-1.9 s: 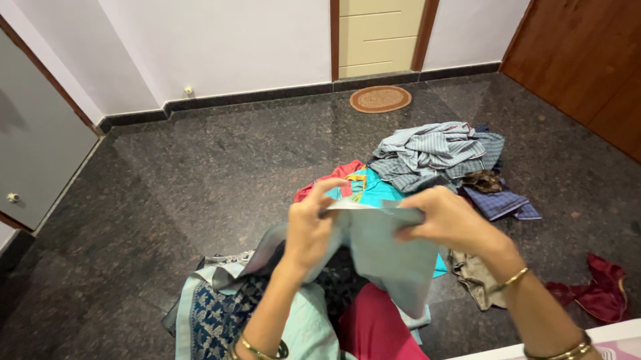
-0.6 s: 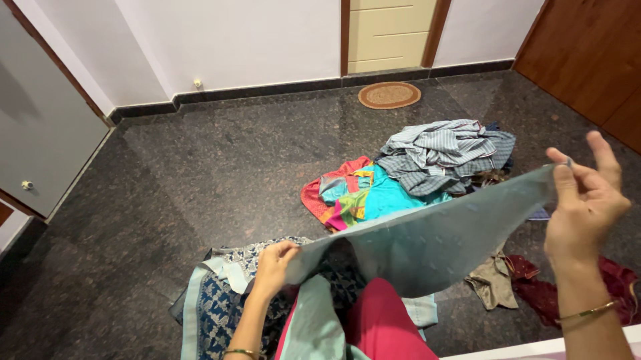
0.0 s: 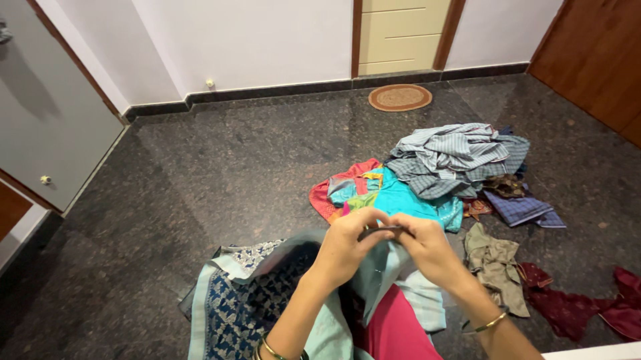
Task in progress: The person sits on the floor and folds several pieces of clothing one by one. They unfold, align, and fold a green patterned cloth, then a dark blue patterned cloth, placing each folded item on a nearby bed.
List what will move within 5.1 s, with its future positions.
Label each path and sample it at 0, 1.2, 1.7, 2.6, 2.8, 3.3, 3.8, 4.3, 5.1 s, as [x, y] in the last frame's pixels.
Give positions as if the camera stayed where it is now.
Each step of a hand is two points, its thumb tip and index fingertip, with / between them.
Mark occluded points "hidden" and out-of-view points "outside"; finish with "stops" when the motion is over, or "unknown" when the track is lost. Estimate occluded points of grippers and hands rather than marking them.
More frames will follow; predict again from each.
dark blue patterned saree with pale green border: [301, 275] [346, 278] [368, 252] [352, 268] [357, 253] [360, 233] [352, 265] [350, 238] [348, 261]
left hand: [387, 237]/[382, 225] [369, 237]/[369, 214] [284, 219]/[286, 218] [324, 248]/[323, 237] [282, 225]/[286, 217] [318, 169]/[319, 169] [361, 230]/[357, 210] [257, 212]/[259, 207] [333, 248]/[326, 204]
right hand: [394, 235]/[381, 226] [402, 219]/[398, 220] [499, 183]/[490, 187] [430, 216]/[421, 224] [476, 187]/[468, 195] [467, 165]/[483, 172] [410, 184]/[402, 181] [482, 150]/[491, 156] [413, 193]/[410, 196]

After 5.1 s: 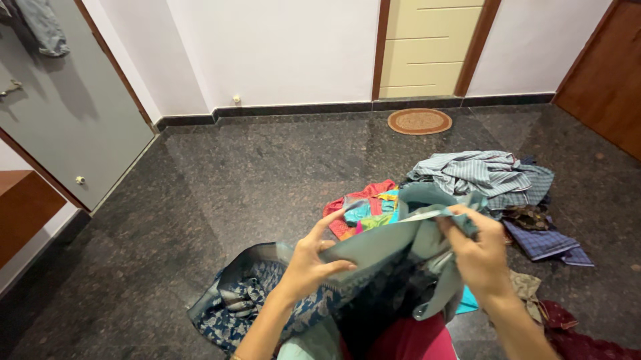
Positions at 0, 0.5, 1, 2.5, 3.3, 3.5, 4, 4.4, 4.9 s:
dark blue patterned saree with pale green border: [371, 285] [368, 266] [368, 310] [367, 295] [359, 262] [362, 285] [363, 297] [378, 276] [363, 297]
left hand: [355, 270]/[351, 225] [282, 221]/[284, 218] [407, 263]/[401, 243] [403, 242]/[396, 222] [278, 200]/[277, 200] [376, 210]/[376, 211] [368, 277]/[364, 254] [301, 232]/[303, 229] [403, 230]/[404, 226]
right hand: [441, 220]/[438, 223] [510, 210]/[524, 215] [408, 259]/[407, 249] [399, 243]/[400, 242] [486, 213]/[495, 216] [426, 260]/[434, 244] [447, 247]/[448, 240] [490, 232]/[492, 219] [406, 257]/[412, 220]

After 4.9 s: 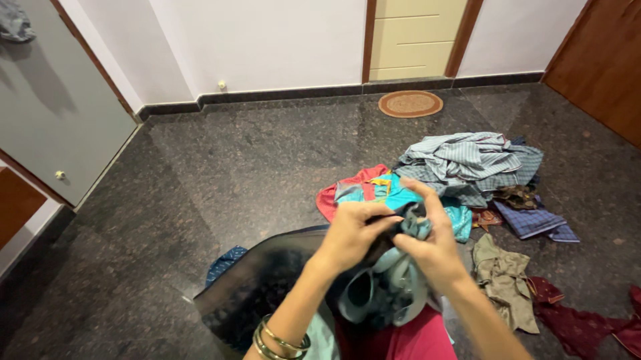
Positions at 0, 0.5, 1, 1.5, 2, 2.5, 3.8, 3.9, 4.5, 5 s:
dark blue patterned saree with pale green border: [356, 285] [366, 281] [349, 247] [366, 275] [367, 287] [363, 263] [368, 283] [363, 283] [366, 269] [375, 295]
left hand: [395, 217]/[395, 213] [317, 258]/[321, 247] [234, 146]/[242, 138] [363, 206]/[362, 201] [384, 252]/[378, 237] [279, 223]/[284, 216] [366, 257]/[363, 226] [333, 269]/[333, 249] [328, 201]/[336, 192] [410, 234]/[397, 219]
right hand: [397, 243]/[404, 206] [455, 221]/[451, 213] [459, 216]/[462, 211] [421, 242]/[421, 235] [421, 231]/[419, 229] [476, 216]/[479, 211] [429, 225]/[429, 221] [442, 222]/[442, 217] [428, 233]/[428, 224] [421, 228]/[418, 224]

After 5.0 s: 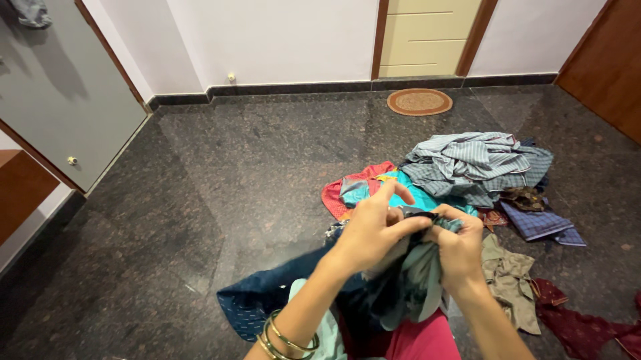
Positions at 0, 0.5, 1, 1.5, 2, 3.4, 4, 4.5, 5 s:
dark blue patterned saree with pale green border: [381, 290] [379, 262] [392, 289] [385, 276] [374, 262] [382, 277] [389, 273] [391, 280] [385, 241]
left hand: [419, 231]/[406, 215] [302, 216]/[301, 213] [412, 231]/[425, 222] [369, 261]/[367, 237] [284, 191]/[288, 192] [307, 260]/[307, 253] [395, 210]/[400, 217] [415, 244]/[409, 227] [329, 161]/[347, 162]
right hand: [429, 226]/[426, 222] [490, 224]/[491, 213] [430, 237]/[432, 208] [450, 229]/[447, 223] [473, 228]/[469, 221] [464, 230]/[460, 220] [429, 240]/[428, 231] [440, 226]/[434, 219] [472, 190]/[470, 181]

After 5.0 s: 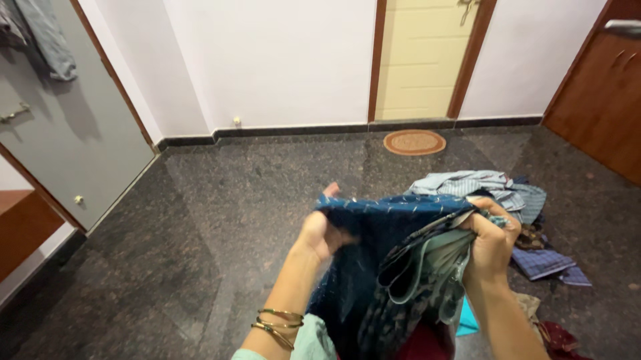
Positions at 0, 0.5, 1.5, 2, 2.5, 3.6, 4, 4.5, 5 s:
dark blue patterned saree with pale green border: [386, 270] [384, 250] [404, 272] [406, 272] [418, 277] [325, 310] [329, 322] [328, 320] [334, 322]
left hand: [331, 193]/[347, 194] [313, 162]/[325, 138] [287, 245]/[282, 241] [281, 220]/[278, 215] [292, 205]/[297, 202] [359, 246]/[366, 243] [367, 261]/[372, 256] [370, 266]/[376, 269] [381, 281]/[388, 267]
right hand: [464, 219]/[462, 211] [495, 211]/[495, 204] [515, 224]/[512, 214] [524, 232]/[521, 223] [529, 238]/[527, 227] [380, 264]/[381, 253] [383, 266]/[387, 259] [380, 277]/[381, 268] [388, 267]/[392, 258]

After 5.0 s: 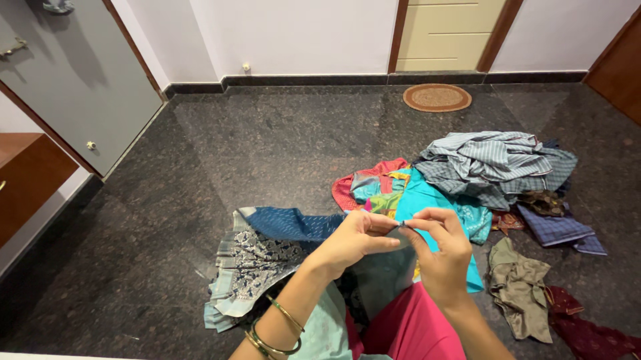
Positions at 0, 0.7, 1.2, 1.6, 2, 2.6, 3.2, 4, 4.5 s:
dark blue patterned saree with pale green border: [346, 278] [348, 275] [366, 260] [370, 262] [371, 258] [362, 232] [362, 267] [381, 262] [393, 240]
left hand: [397, 242]/[405, 229] [363, 258]/[363, 241] [335, 235]/[331, 229] [332, 239]/[328, 234] [328, 232]/[326, 224] [319, 166]/[320, 167] [409, 191]/[410, 189] [382, 243]/[374, 229] [338, 216]/[336, 210]
right hand: [405, 228]/[411, 219] [444, 220]/[447, 214] [545, 188]/[553, 190] [557, 177]/[567, 180] [570, 176]/[578, 183] [550, 172]/[548, 173] [410, 205]/[395, 164] [505, 158]/[485, 140] [593, 152]/[569, 133]

